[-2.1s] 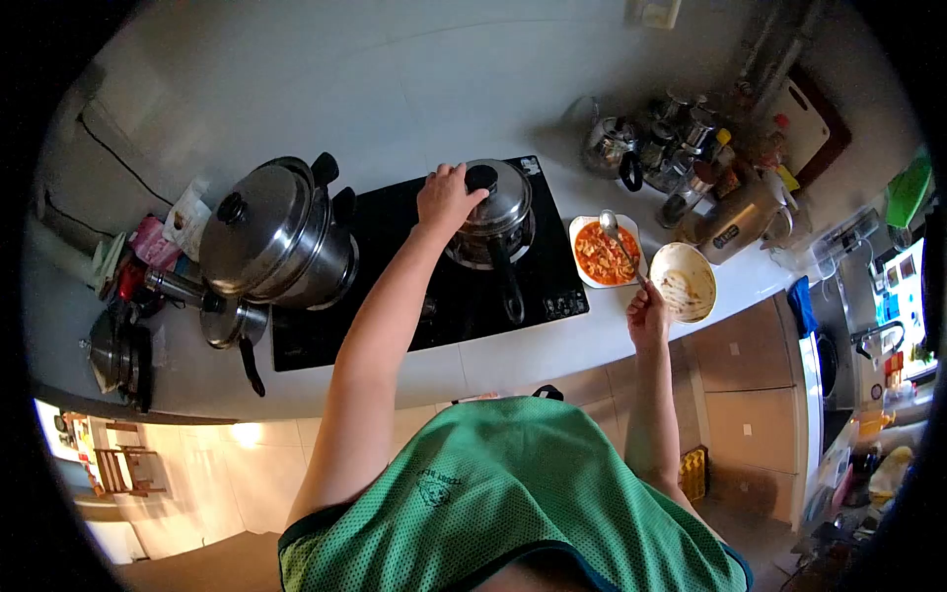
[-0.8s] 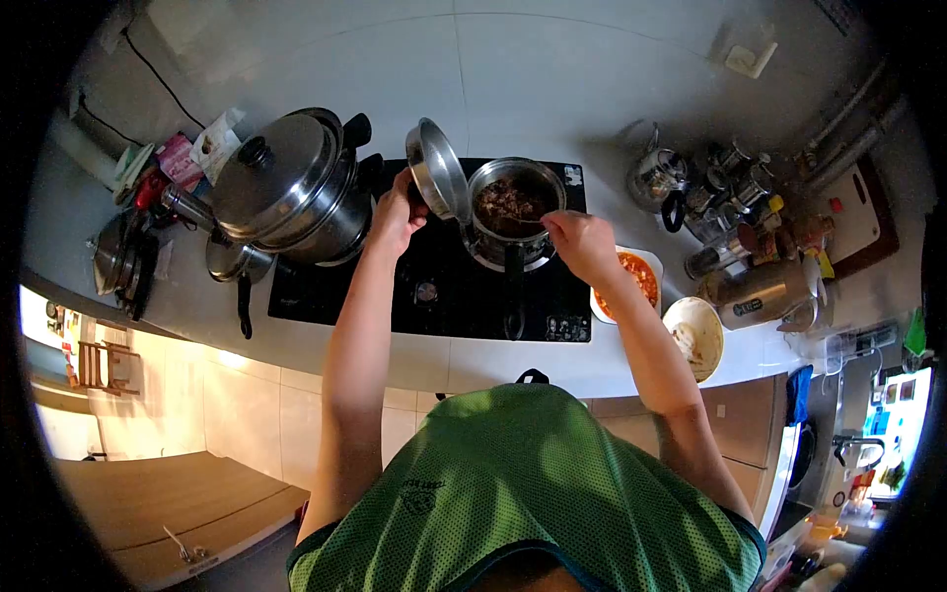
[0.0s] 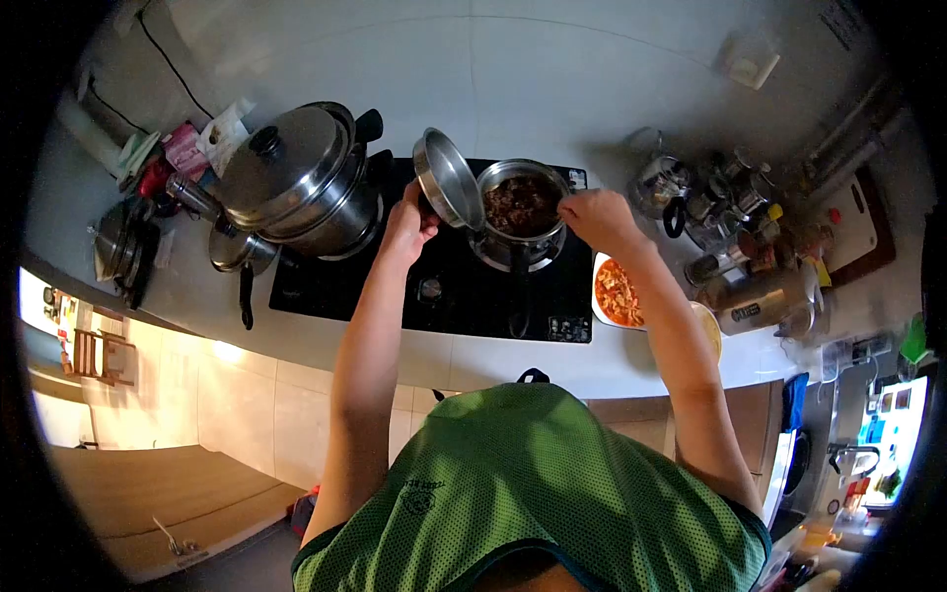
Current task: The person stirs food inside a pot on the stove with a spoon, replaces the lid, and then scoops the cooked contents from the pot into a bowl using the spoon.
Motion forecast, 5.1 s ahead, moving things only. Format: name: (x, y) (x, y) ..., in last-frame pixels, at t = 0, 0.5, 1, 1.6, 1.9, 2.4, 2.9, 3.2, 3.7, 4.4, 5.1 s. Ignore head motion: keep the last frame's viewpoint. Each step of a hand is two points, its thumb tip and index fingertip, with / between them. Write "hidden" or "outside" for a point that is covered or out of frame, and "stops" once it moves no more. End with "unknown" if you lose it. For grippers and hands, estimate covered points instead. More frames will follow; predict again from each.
small steel pot lid with black knob: (448, 181) (446, 187) (438, 189) (436, 192) (437, 200) stops
long metal spoon: (549, 212) (554, 195) (537, 193) (546, 186) (516, 198) (541, 199) (542, 185) (552, 195) (537, 191) (543, 178) (544, 200)
left hand: (415, 176)/(430, 194) (414, 183)/(428, 203) (402, 192)/(419, 201) (397, 192)/(418, 203) (403, 196)/(417, 219) (403, 196)/(418, 216) (406, 200)/(422, 214) (406, 202)/(421, 213) (404, 201)/(419, 217) stops
right hand: (568, 207)/(569, 206) (573, 199)/(577, 204) (557, 187)/(556, 190) (561, 186)/(558, 184) (530, 193)/(530, 189) (557, 194)/(556, 192) (562, 189)/(563, 186) (567, 202)/(571, 202) (558, 186)/(554, 192) (555, 183)/(556, 179) (566, 189)/(564, 188)

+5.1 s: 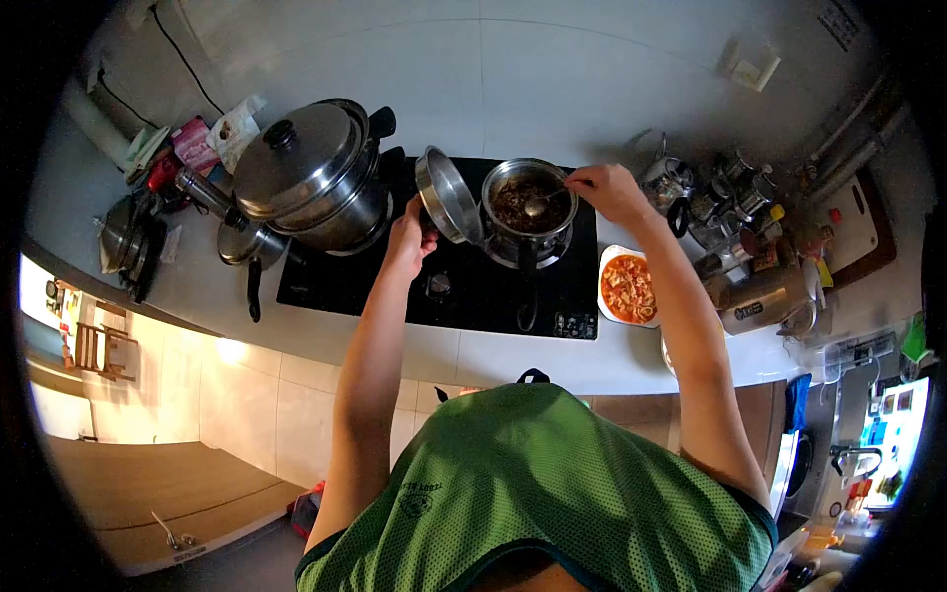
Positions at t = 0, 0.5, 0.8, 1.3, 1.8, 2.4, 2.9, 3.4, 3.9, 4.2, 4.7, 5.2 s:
small steel pot lid with black knob: (448, 195) (454, 188) (469, 182) (535, 187) (541, 197) (529, 194) stops
long metal spoon: (552, 195) (566, 189) (559, 203) (648, 242) (658, 290) (635, 305) (631, 299) stops
left hand: (416, 193)/(431, 215) (424, 190)/(438, 203) (443, 172)/(451, 193) (537, 174)/(510, 161) (545, 192)/(526, 164) (597, 335)/(587, 331) (603, 358)/(607, 361) (592, 371)/(597, 376) (596, 379)/(597, 386) stops
right hand: (573, 184)/(571, 184) (575, 193)/(577, 194) (577, 204)/(575, 201) (673, 270)/(667, 263) (680, 324)/(672, 316) (646, 335)/(640, 330) (651, 348)/(639, 354) unknown

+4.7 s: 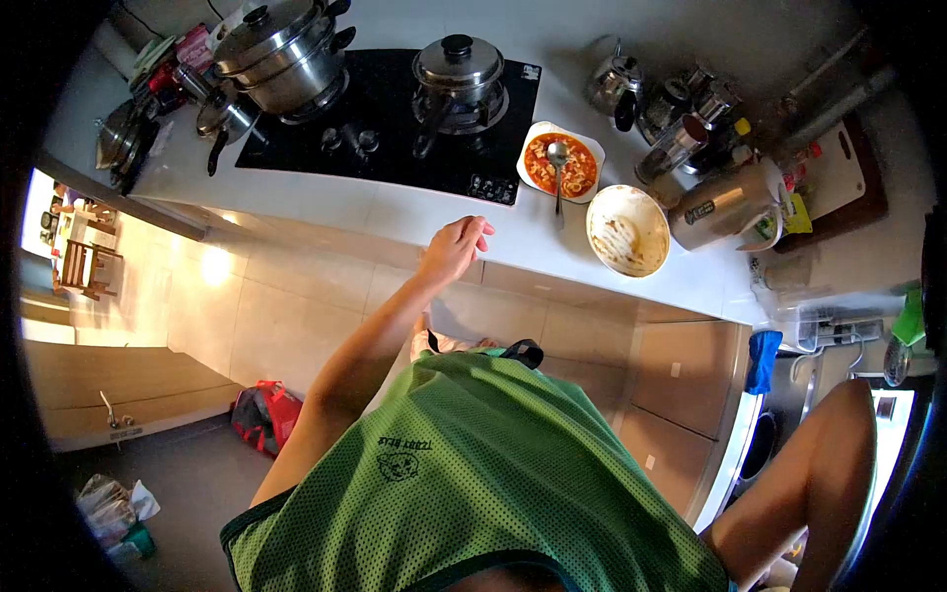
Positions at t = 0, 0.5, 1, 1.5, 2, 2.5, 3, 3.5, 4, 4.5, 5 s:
champagne thermos jug with handle: (727, 204) (727, 204) (727, 204) (727, 204) (727, 204) (727, 204) (737, 212) (776, 251) stops
clear tumbler with brown-topped steel lid: (672, 148) (672, 148) (672, 148) (672, 148) (672, 148) (672, 148) (672, 148) (672, 148) (672, 148) (673, 143) (700, 162)
small glass cup with yellow contents: (666, 191) (666, 191) (666, 191) (666, 191) (666, 191) (666, 191) (666, 191) (666, 191) (666, 191) (664, 193) (705, 226)

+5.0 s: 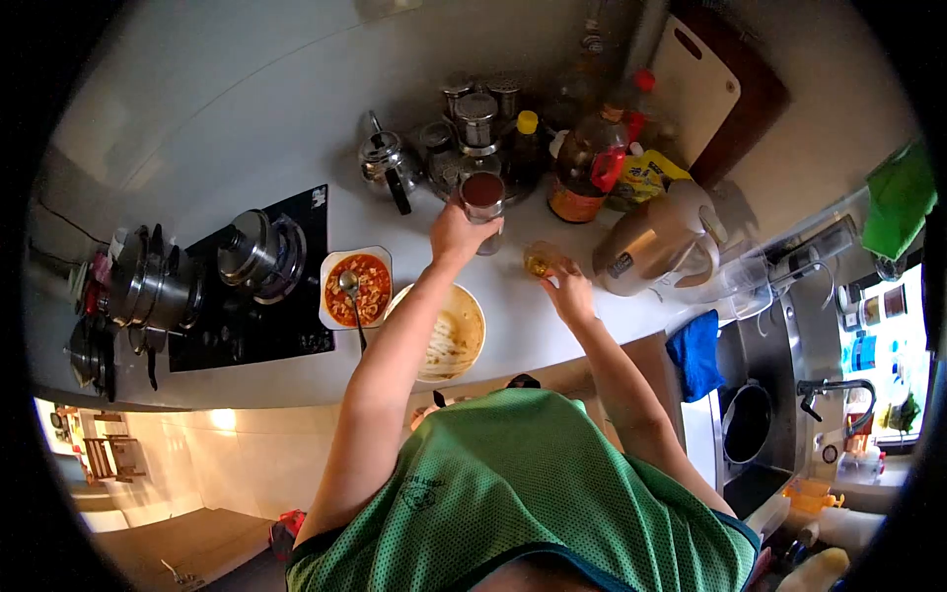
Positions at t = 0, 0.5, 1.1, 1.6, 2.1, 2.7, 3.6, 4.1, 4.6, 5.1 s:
small steel pot lid with black knob: (243, 246) (243, 246) (243, 246) (243, 246) (243, 246) (243, 246) (243, 246) (246, 242) (239, 236) (192, 249)
long metal spoon: (354, 306) (354, 306) (354, 306) (354, 306) (355, 308) (347, 313) (341, 301) (335, 289) (333, 290) (241, 245)
clear tumbler with brown-topped steel lid: (482, 207) (540, 203) (534, 212) stops
small glass cup with yellow contents: (542, 260) (567, 262) stops
left hand: (499, 220)/(469, 196) (553, 219)/(525, 182) (374, 312)/(374, 306) (278, 384)/(287, 382) (248, 385)/(262, 383) (207, 354)/(219, 349) (202, 257)/(206, 253) (229, 248)/(218, 226) (213, 234)/(209, 229) (170, 265)/(180, 277)
right hand: (542, 283)/(546, 273) (570, 281)/(577, 268) (446, 321)/(447, 317) (368, 371)/(371, 368) (373, 334)/(372, 339) (356, 340)/(353, 325) (361, 332)/(356, 334) (361, 319)/(355, 328) (358, 315)/(353, 324) (243, 259)/(248, 252)

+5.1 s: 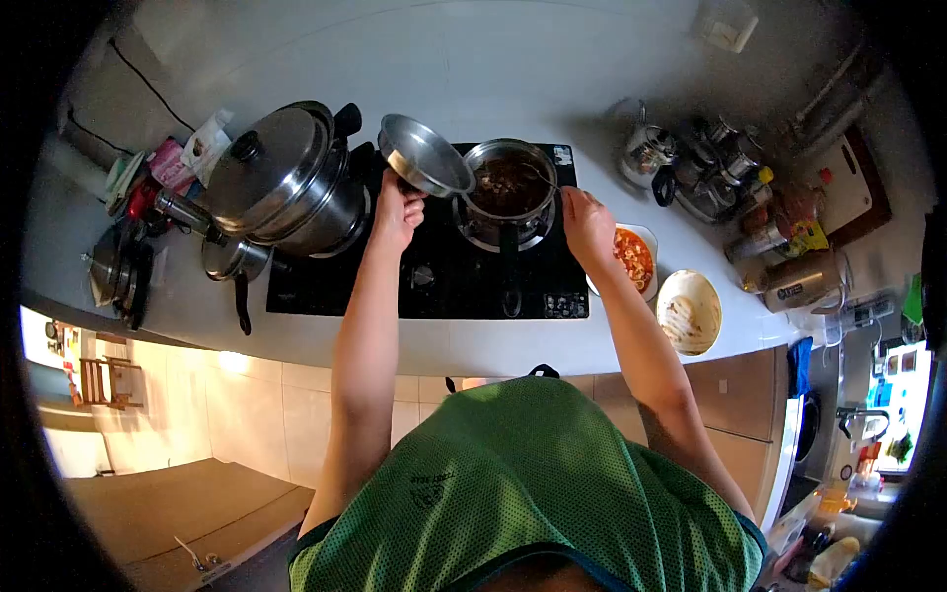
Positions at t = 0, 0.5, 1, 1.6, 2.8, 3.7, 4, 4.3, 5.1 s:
small steel pot lid with black knob: (425, 155) (410, 199) (411, 213) (415, 213) (414, 218) (413, 219) (416, 219) (408, 225) (400, 225)
long metal spoon: (539, 178) (515, 198) (504, 182) (546, 173) (521, 183) (524, 179) (530, 169) (507, 182) (536, 169)
left hand: (395, 163)/(410, 184) (377, 211)/(405, 225) (384, 226)/(408, 235) (391, 227)/(411, 235) (385, 233)/(408, 238) (384, 233)/(405, 242) (388, 235)/(410, 241) (379, 242)/(398, 246) (366, 242)/(390, 248)
right hand: (567, 196)/(566, 190) (536, 203)/(535, 199) (534, 182)/(532, 178) (562, 176)/(565, 181) (538, 183)/(538, 181) (548, 173)/(548, 170) (540, 175)/(542, 172) (522, 179)/(521, 177) (552, 168)/(555, 174)

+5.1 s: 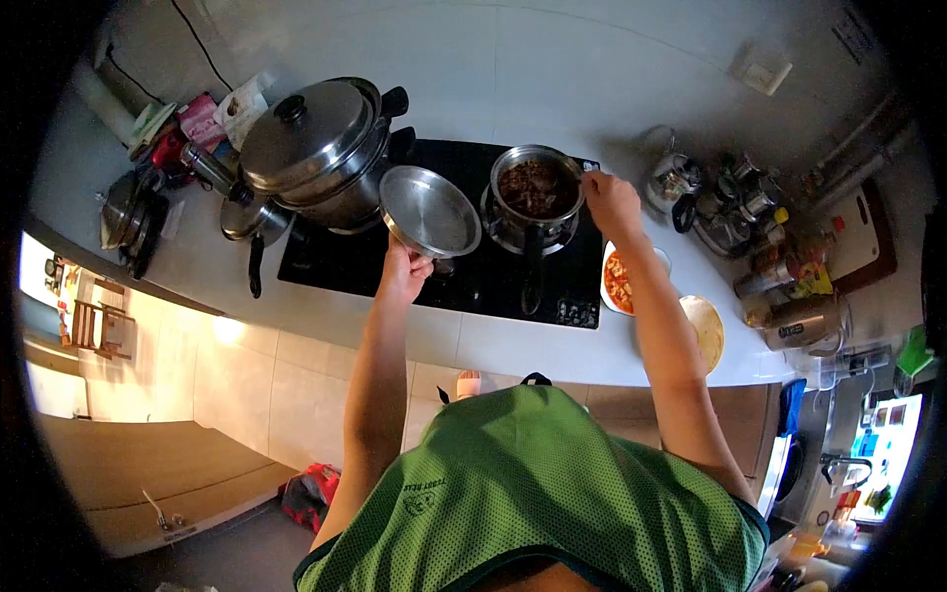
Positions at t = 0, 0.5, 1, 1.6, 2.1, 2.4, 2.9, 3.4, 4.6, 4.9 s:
small steel pot lid with black knob: (431, 212) (431, 216) (436, 214) (430, 215) (432, 214) (433, 214) (437, 213) (441, 208) (528, 156) (552, 175)
long metal spoon: (570, 178) (553, 186) (566, 165) (550, 172) (553, 186) (534, 182) (553, 175) (564, 197) (603, 200) (653, 239)
left hand: (397, 222)/(419, 231) (400, 228)/(418, 233) (408, 226)/(422, 228) (406, 228)/(419, 233) (405, 225)/(422, 232) (403, 224)/(421, 233) (405, 223)/(425, 228) (410, 218)/(426, 229) (505, 143)/(492, 148) (552, 168)/(525, 141)
right hand: (587, 177)/(588, 184) (573, 179)/(572, 179) (586, 167)/(588, 171) (567, 172)/(567, 171) (564, 180)/(566, 181) (557, 180)/(556, 179) (576, 172)/(576, 172) (584, 188)/(585, 190) (636, 224)/(630, 221) (680, 271)/(672, 265)

